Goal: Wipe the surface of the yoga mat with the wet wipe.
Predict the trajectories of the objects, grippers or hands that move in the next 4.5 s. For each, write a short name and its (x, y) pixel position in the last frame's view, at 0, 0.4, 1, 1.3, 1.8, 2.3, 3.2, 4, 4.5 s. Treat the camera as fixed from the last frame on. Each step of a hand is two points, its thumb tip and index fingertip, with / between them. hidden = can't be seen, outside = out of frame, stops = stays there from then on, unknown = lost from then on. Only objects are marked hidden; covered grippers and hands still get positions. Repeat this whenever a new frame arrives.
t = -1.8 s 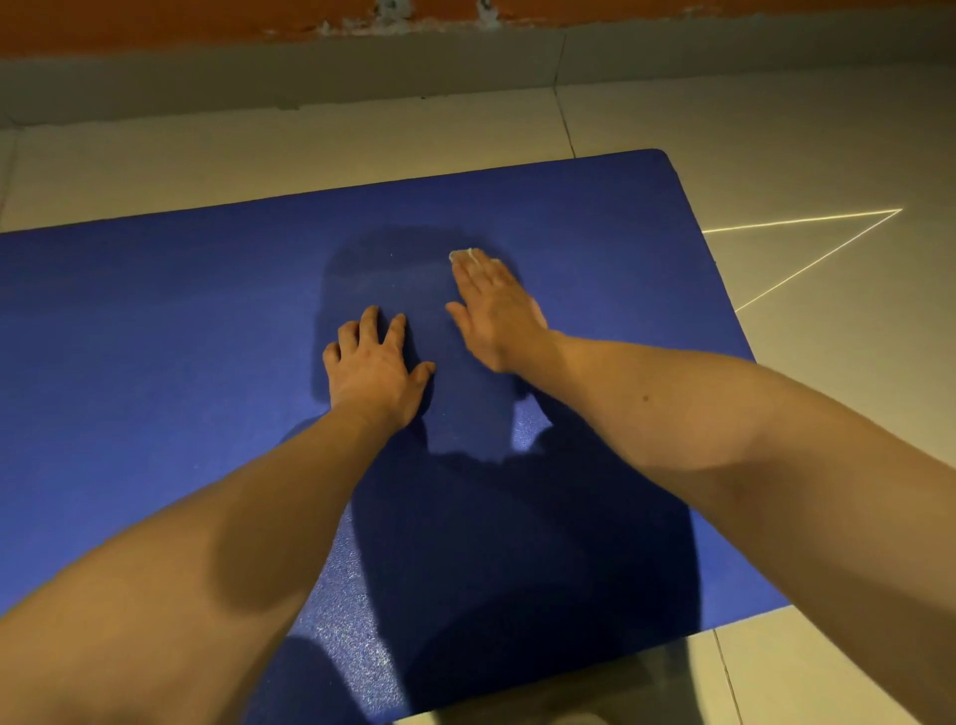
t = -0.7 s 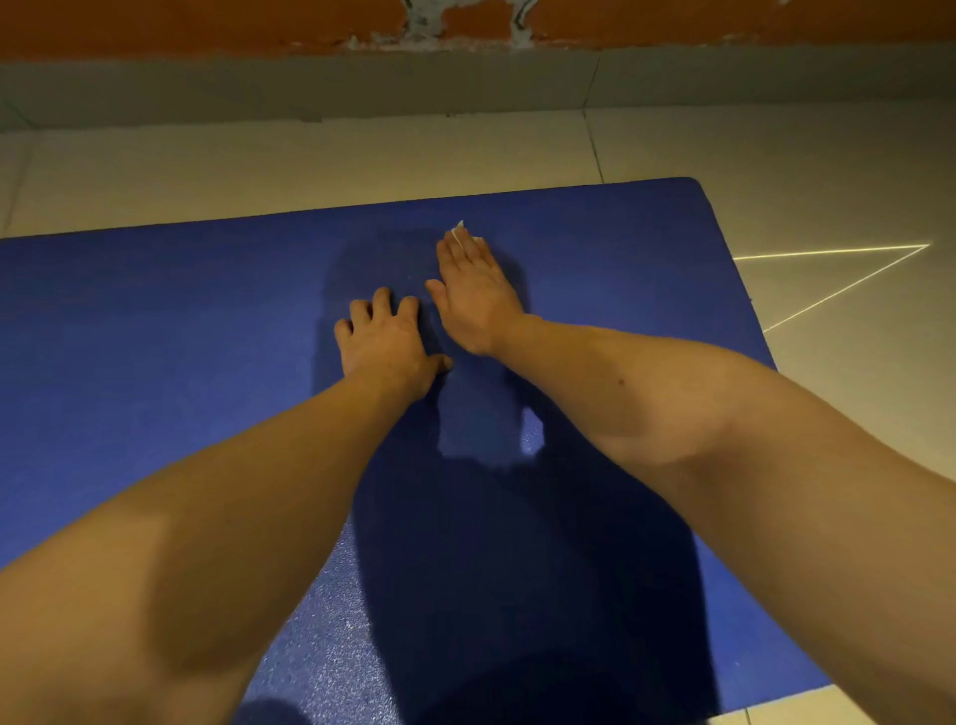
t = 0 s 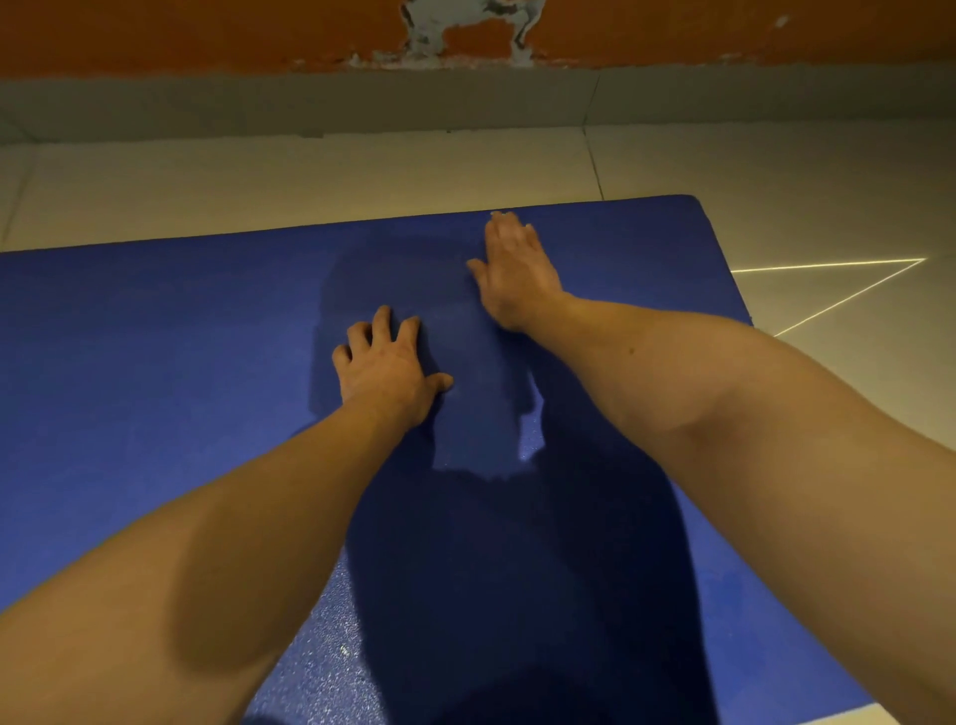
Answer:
white wet wipe: (500, 215) (509, 225) (538, 200) (520, 213) (560, 252) (492, 439) outside outside outside
left hand: (449, 372)/(412, 313) (449, 372)/(411, 313) (450, 370)/(411, 311) (449, 370)/(410, 311) (434, 410)/(407, 357) (453, 482)/(431, 438) outside outside outside
right hand: (473, 263)/(494, 225) (454, 244)/(482, 217) (506, 238)/(535, 200) (478, 255)/(516, 223) (518, 294)/(553, 259) (497, 470)/(497, 407) outside outside (895, 705)/(923, 716)

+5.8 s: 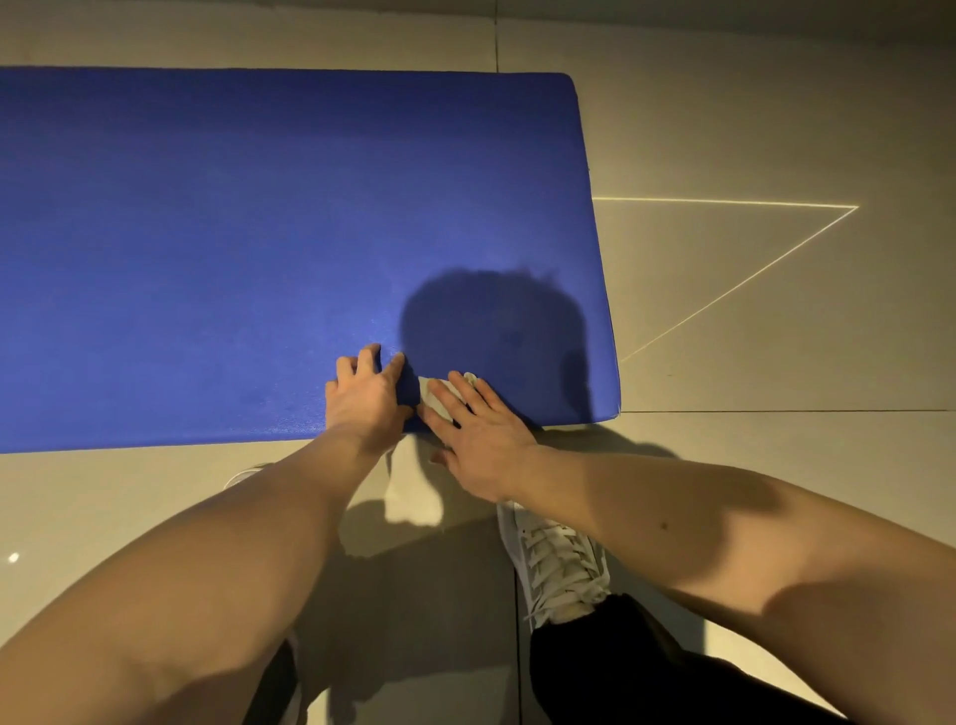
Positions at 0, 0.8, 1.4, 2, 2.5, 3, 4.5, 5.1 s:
white wet wipe: (442, 395) (460, 382) (453, 395) (493, 372) (510, 330) (477, 318) (522, 208) (525, 182)
left hand: (411, 409)/(397, 355) (406, 407)/(395, 353) (404, 406)/(395, 353) (409, 398)/(398, 355) (408, 386)/(390, 343) (406, 385)/(385, 336) (409, 293)/(387, 246) (410, 263)/(388, 217)
right hand: (433, 446)/(422, 398) (447, 435)/(451, 385) (458, 446)/(448, 397) (480, 426)/(482, 381) (491, 382)/(510, 331) (471, 374)/(479, 319) (495, 248)/(529, 209) (487, 216)/(520, 181)

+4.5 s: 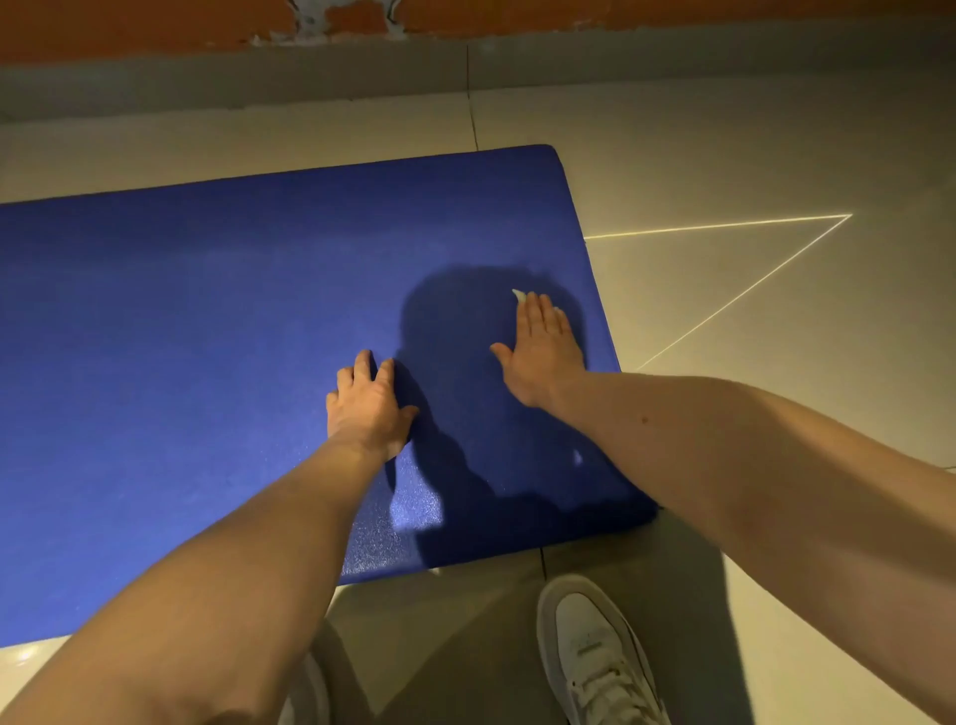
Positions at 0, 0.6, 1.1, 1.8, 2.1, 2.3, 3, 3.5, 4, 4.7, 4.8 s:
white wet wipe: (523, 299) (522, 268) (501, 232) (461, 213) (486, 180) (463, 176) (454, 164) (515, 158) (498, 166) (560, 165) (547, 165)
left hand: (414, 406)/(385, 356) (411, 371)/(383, 323) (411, 337)/(382, 299) (409, 297)/(381, 263) (413, 281)/(383, 245) (417, 283)/(383, 237) (418, 282)/(385, 235) (414, 281)/(387, 244) (421, 289)/(396, 254) stops
right hand: (499, 344)/(529, 297) (485, 308)/(516, 265) (481, 271)/(508, 231) (434, 248)/(461, 212) (471, 216)/(493, 180) (436, 212)/(465, 179) (431, 198)/(453, 165) (479, 188)/(511, 158) (477, 206)/(497, 174) (524, 190)/(560, 169) (510, 197)/(546, 175)

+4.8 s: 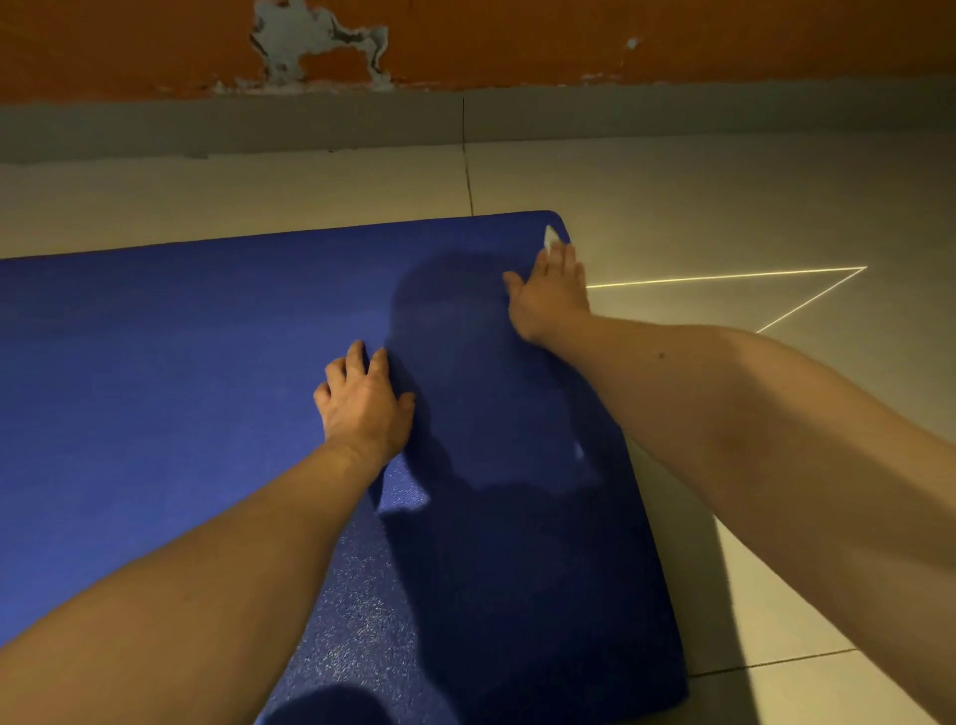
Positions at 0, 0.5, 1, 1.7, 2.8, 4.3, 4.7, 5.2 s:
white wet wipe: (553, 239) (573, 262) (595, 298) (574, 357) (607, 413) (561, 547) (600, 552) (617, 617)
left hand: (408, 390)/(376, 346) (438, 417)/(403, 364) (444, 449)/(411, 389) (446, 497)/(416, 428) (453, 571)/(424, 492) (485, 635)/(452, 555) (487, 674)/(456, 594) (500, 720)/(473, 647)
right hand: (509, 275)/(550, 248) (528, 298)/(572, 269) (552, 329)/(596, 297) (525, 403)/(569, 352) (569, 467)/(615, 407) (530, 634)/(546, 549) (567, 629)/(585, 550) (606, 674)/(603, 608)

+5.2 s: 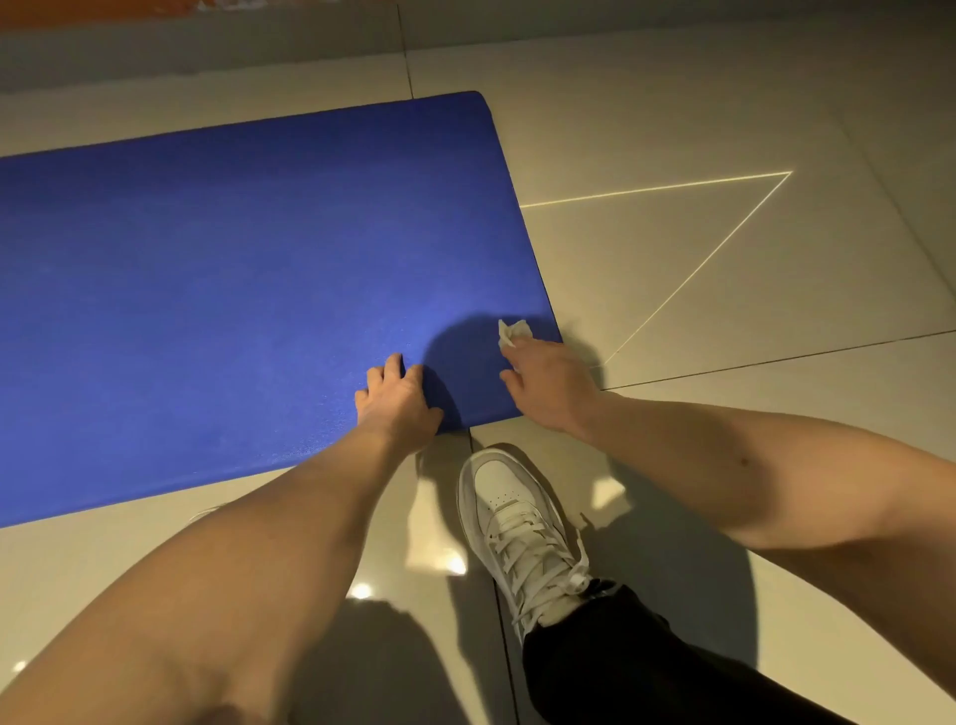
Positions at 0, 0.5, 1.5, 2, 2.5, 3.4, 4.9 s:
white wet wipe: (514, 333) (474, 319) (494, 260) (537, 267) (501, 284) (510, 297) (509, 401)
left hand: (436, 408)/(417, 373) (446, 312)/(413, 293) (488, 259)/(473, 256) (476, 361)/(474, 361) (491, 409)/(457, 380) (478, 417)/(445, 380) (452, 421)/(427, 402)
right hand: (505, 366)/(507, 337) (496, 309)/(478, 292) (466, 218)/(471, 251) (558, 260)/(563, 269) (537, 277)/(510, 271) (544, 359)/(515, 313) (565, 451)/(520, 420)

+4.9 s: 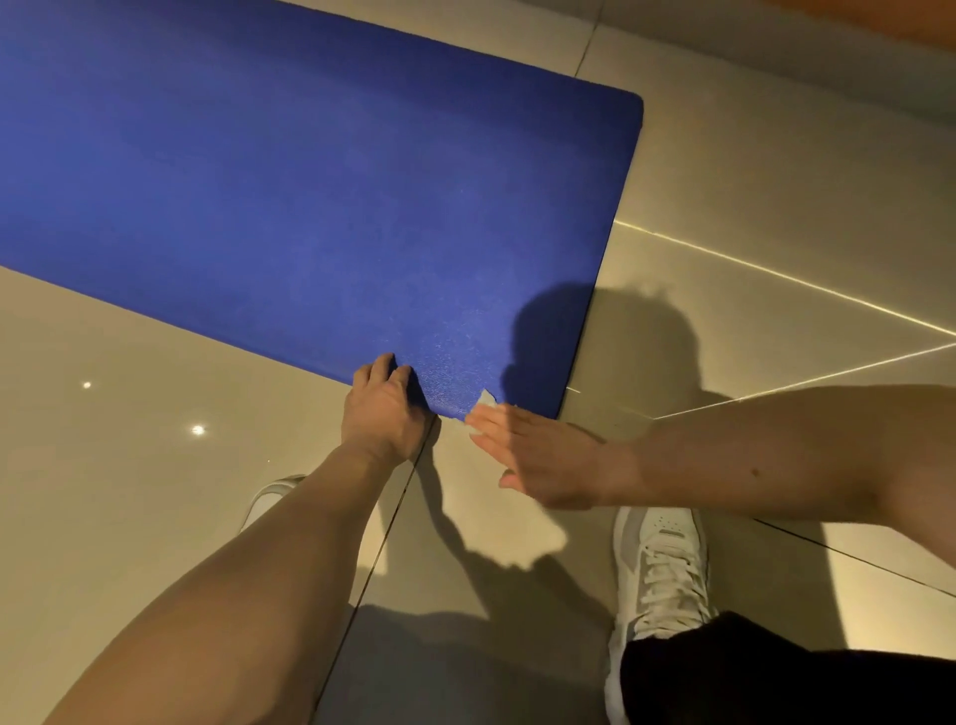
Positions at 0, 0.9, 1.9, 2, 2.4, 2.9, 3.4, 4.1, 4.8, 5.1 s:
white wet wipe: (482, 410) (495, 322) (549, 270) (555, 275) (495, 349) (472, 282) (325, 208) (301, 263) (315, 301) (314, 299)
left hand: (416, 399)/(409, 370) (428, 376)/(420, 335) (444, 340)/(437, 299) (444, 339)/(438, 300) (439, 367)/(440, 328) (448, 300)/(440, 262) (281, 235)/(316, 211) (180, 274)/(207, 252) (228, 337)/(255, 274) (220, 327)/(250, 277)
right hand: (505, 483)/(483, 432) (516, 371)/(495, 319) (532, 309)/(540, 263) (528, 316)/(541, 273) (502, 371)/(490, 327) (498, 269)/(474, 251) (342, 201)/(317, 185) (300, 296)/(308, 277) (316, 360)/(317, 288) (313, 362)/(315, 287)

